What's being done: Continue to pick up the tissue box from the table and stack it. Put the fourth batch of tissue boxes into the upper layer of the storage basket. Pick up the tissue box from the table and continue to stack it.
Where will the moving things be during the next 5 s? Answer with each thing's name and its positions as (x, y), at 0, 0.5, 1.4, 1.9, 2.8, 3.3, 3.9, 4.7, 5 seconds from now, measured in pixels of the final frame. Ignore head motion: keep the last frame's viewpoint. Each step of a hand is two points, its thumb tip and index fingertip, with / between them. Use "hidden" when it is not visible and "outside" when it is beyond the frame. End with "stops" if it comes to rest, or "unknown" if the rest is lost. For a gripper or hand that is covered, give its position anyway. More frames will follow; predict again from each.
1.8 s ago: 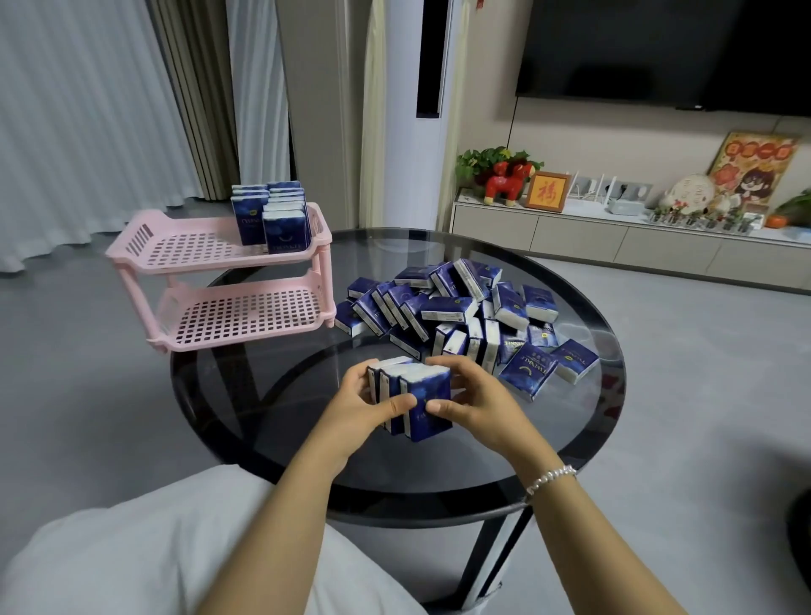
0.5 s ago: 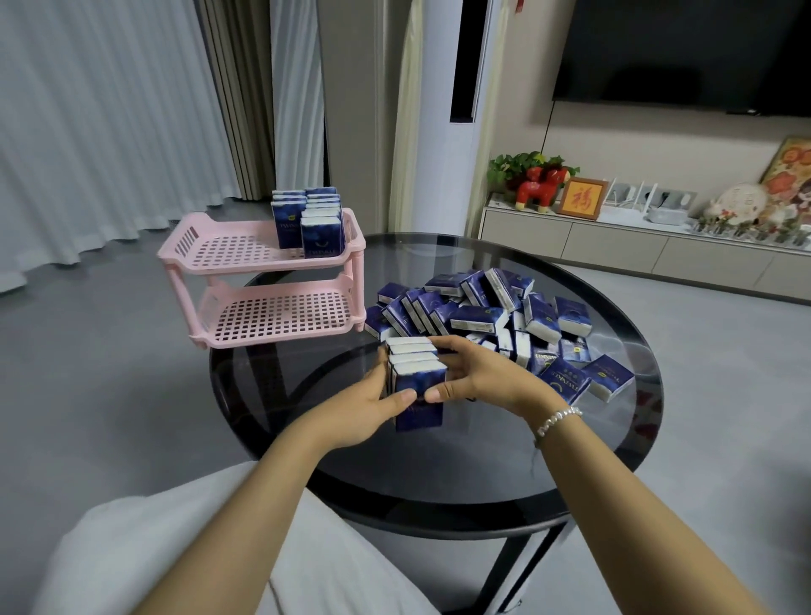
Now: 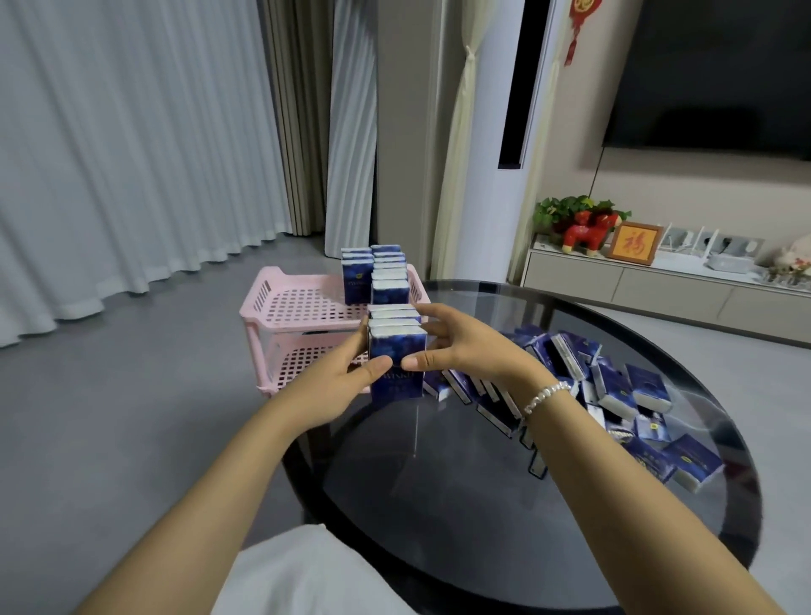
stack of blue tissue packs: (397, 351) (349, 286) (358, 294) stops
blue tissue pack: (545, 389) (545, 389) (545, 389) (545, 389) (545, 389) (547, 383) (513, 364) (484, 397) (492, 413)
blue tissue pack: (569, 356) (569, 356) (569, 356) (569, 356) (569, 356) (569, 356) (566, 349) (508, 375) (521, 386)
left hand: (392, 354)/(392, 310) (349, 283)/(345, 248) (356, 300)/(344, 264) (358, 293)/(333, 261) (517, 374)/(519, 366) (541, 377)/(523, 360) (511, 366)/(497, 352) (487, 366)/(489, 369) (497, 383)/(499, 387)
right hand: (403, 363)/(403, 312) (350, 288)/(356, 252) (358, 290)/(353, 263) (367, 289)/(366, 255) (573, 382)/(575, 368) (583, 378)/(572, 360) (561, 348)/(571, 329) (501, 399)/(494, 353) (503, 413)/(502, 357)

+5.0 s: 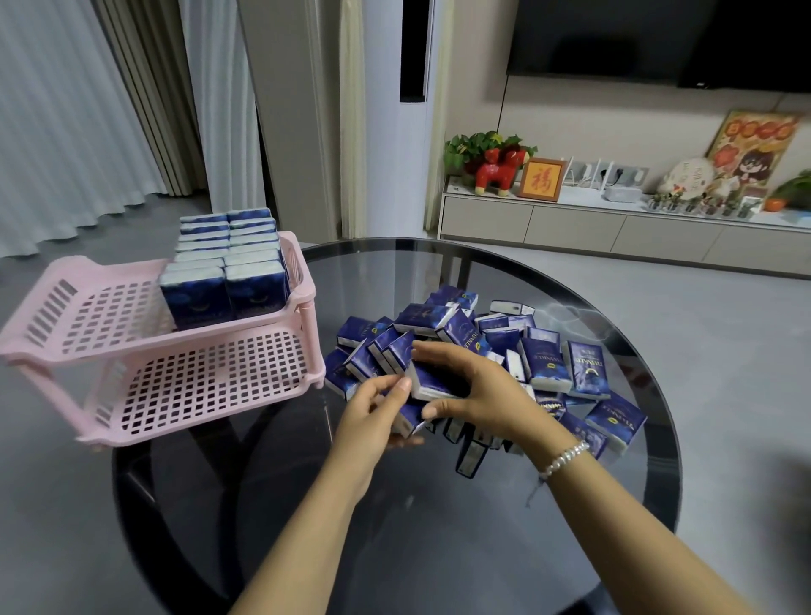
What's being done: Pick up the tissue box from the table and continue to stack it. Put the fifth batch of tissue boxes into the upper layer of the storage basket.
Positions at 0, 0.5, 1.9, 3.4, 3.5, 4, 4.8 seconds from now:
blue tissue pack: (405, 416) (405, 407) (381, 385) (329, 419) (329, 420) (275, 388) (95, 208)
blue tissue pack: (436, 379) (422, 377) (391, 378) (334, 437) (334, 436) (280, 403) (97, 221)
blue tissue pack: (502, 341) (502, 341) (459, 343) (338, 466) (338, 466) (281, 429) (97, 238)
left hand: (408, 379)/(412, 380) (397, 389)/(402, 368) (381, 364)/(374, 340) (338, 469)/(296, 403) (337, 465)/(297, 404) (277, 421)/(264, 359) (94, 243)/(73, 183)
right hand: (417, 419)/(410, 345) (422, 396)/(428, 332) (458, 328)/(469, 305) (347, 466)/(341, 389) (347, 465)/(338, 394) (293, 407)/(290, 345) (102, 221)/(122, 168)

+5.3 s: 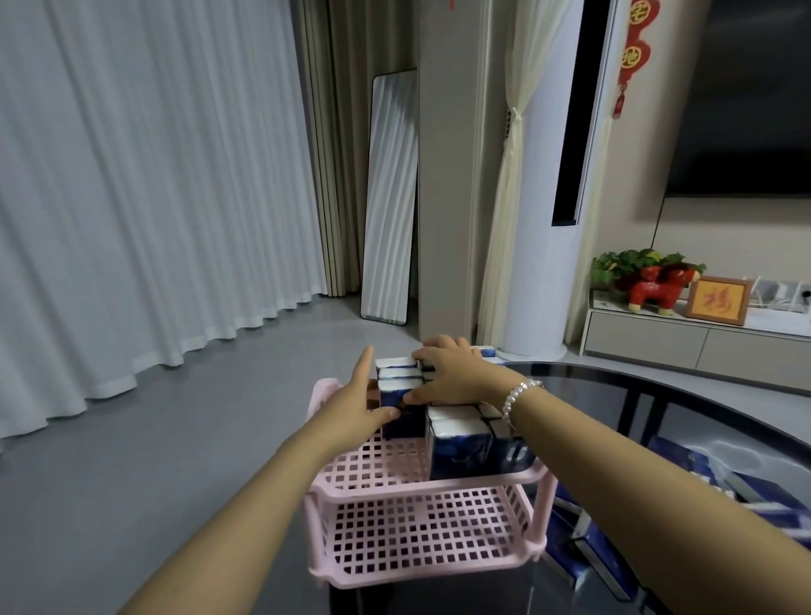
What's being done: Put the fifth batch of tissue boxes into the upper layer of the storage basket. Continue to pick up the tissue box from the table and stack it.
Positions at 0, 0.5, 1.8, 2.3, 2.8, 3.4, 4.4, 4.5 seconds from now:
left hand: (398, 410)/(373, 343) (396, 396)/(381, 342) (391, 381)/(376, 341) (394, 383)/(378, 346) (462, 415)/(468, 382) outside/(735, 612) outside outside
right hand: (402, 394)/(407, 348) (401, 381)/(396, 348) (404, 380)/(399, 345) (406, 383)/(398, 349) (496, 407)/(479, 378) outside outside outside

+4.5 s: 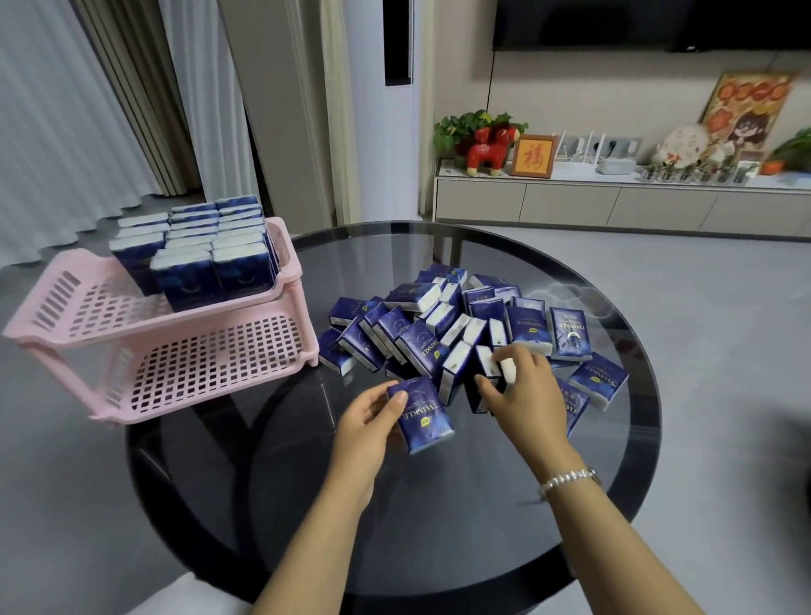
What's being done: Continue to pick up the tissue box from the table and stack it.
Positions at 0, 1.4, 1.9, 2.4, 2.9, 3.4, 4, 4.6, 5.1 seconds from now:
blue tissue pack: (421, 413) (376, 438) (374, 434) (374, 432) (377, 436) (373, 429) (366, 430) (360, 433) (313, 421)
blue tissue pack: (506, 366) (408, 416) (391, 419) (391, 424) (391, 428) (388, 423) (381, 422) (375, 424) (322, 430)
blue tissue pack: (487, 366) (487, 366) (462, 420) (465, 425) (411, 416) (408, 411) (401, 413) (390, 414) (330, 440)
blue tissue pack: (455, 364) (455, 364) (455, 364) (455, 364) (455, 364) (462, 367) (451, 385) (412, 398) (347, 450)
left hand: (404, 397)/(403, 387) (386, 400)/(379, 408) (391, 412)/(384, 403) (393, 415)/(374, 393) (406, 421)/(382, 401) (390, 413)/(373, 400) (387, 412)/(361, 401) (390, 417)/(365, 395) (337, 469)/(320, 396)
right hand: (476, 374)/(494, 361) (420, 419)/(420, 422) (455, 410)/(468, 384) (460, 410)/(462, 417) (419, 395)/(406, 389) (455, 369)/(442, 344) (467, 371)/(467, 382) (408, 410)/(399, 389) (356, 469)/(334, 386)

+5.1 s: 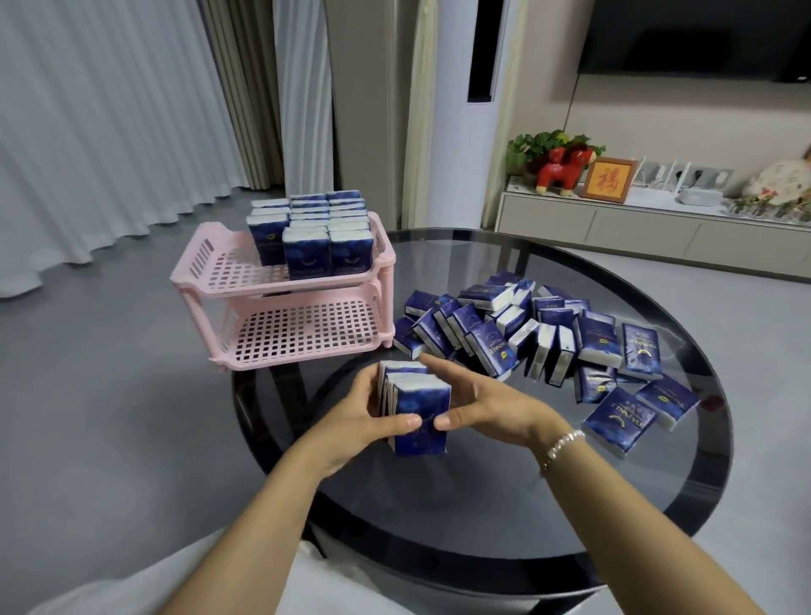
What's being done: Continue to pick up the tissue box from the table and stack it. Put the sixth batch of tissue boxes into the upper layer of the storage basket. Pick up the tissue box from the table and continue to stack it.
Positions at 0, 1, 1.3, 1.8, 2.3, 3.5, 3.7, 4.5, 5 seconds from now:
blue tissue pack: (400, 385) (359, 356) (296, 282) (237, 211) (266, 219) stops
blue tissue pack: (407, 394) (365, 366) (301, 293) (237, 221) (266, 227) stops
blue tissue pack: (413, 404) (368, 380) (304, 308) (236, 231) (265, 236) stops
blue tissue pack: (422, 418) (373, 406) (313, 337) (241, 253) (269, 258) stops
blue tissue pack: (618, 421) (618, 421) (618, 421) (618, 421) (618, 421) (618, 421) (618, 421) (640, 417) (603, 419)
left hand: (420, 427)/(402, 369) (373, 417)/(354, 342) (306, 349)/(293, 267) (238, 259)/(234, 198) (264, 270)/(243, 203) (315, 249)/(323, 224) (385, 279)/(396, 262) (583, 403)/(576, 393) (585, 416)/(576, 397)
right hand: (433, 433)/(416, 362) (385, 405)/(371, 328) (321, 331)/(314, 251) (249, 244)/(251, 188) (270, 252)/(273, 198) (347, 235)/(340, 218) (425, 280)/(415, 267) (620, 420)/(636, 388) (598, 418)/(600, 395)

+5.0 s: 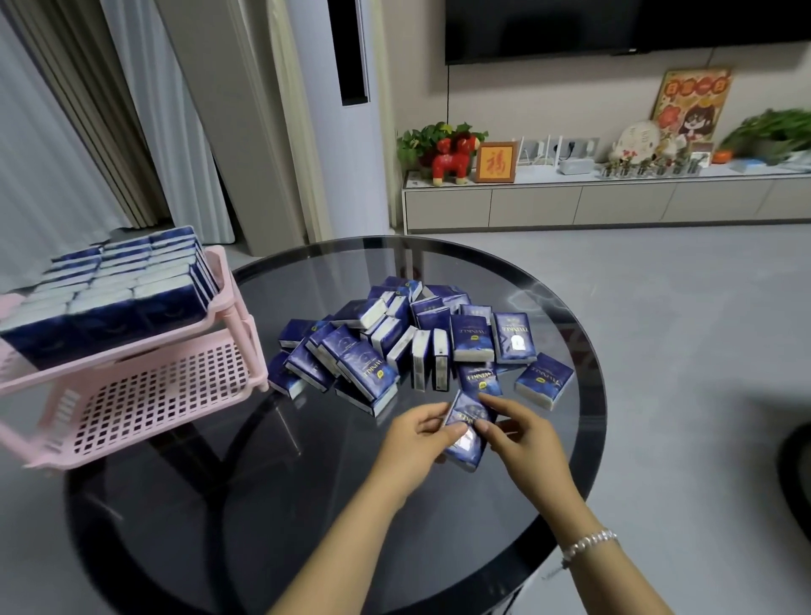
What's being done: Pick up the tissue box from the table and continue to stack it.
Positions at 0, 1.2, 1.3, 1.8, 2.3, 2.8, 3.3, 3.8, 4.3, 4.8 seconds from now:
blue tissue pack: (465, 430) (360, 420) (357, 425) (343, 426) (308, 413) (293, 415) (310, 419) (348, 437) (354, 434) (365, 435)
blue tissue pack: (471, 337) (465, 342) (457, 351) (383, 410) (326, 405) (309, 407) (325, 409) (364, 425) (369, 423) (376, 425)
blue tissue pack: (366, 370) (366, 370) (366, 370) (366, 370) (362, 369) (356, 378) (389, 389) (376, 414) stops
blue tissue pack: (480, 382) (480, 382) (480, 382) (480, 382) (480, 382) (480, 382) (480, 382) (480, 382) (480, 382) (467, 402)
left hand: (461, 422)/(455, 402) (350, 396)/(355, 391) (355, 409)/(351, 389) (347, 404)/(351, 390) (317, 397)/(311, 383) (297, 401)/(295, 377) (309, 400)/(305, 375) (344, 407)/(357, 383) (363, 415)/(357, 384) (367, 420)/(361, 390)
right hand: (476, 421)/(476, 395) (471, 346)/(486, 331) (470, 352)/(487, 331) (384, 376)/(377, 366) (365, 364)/(378, 347) (344, 390)/(363, 362) (388, 368)/(404, 355) (359, 378)/(356, 366) (383, 368)/(374, 361) (454, 412)/(488, 393)

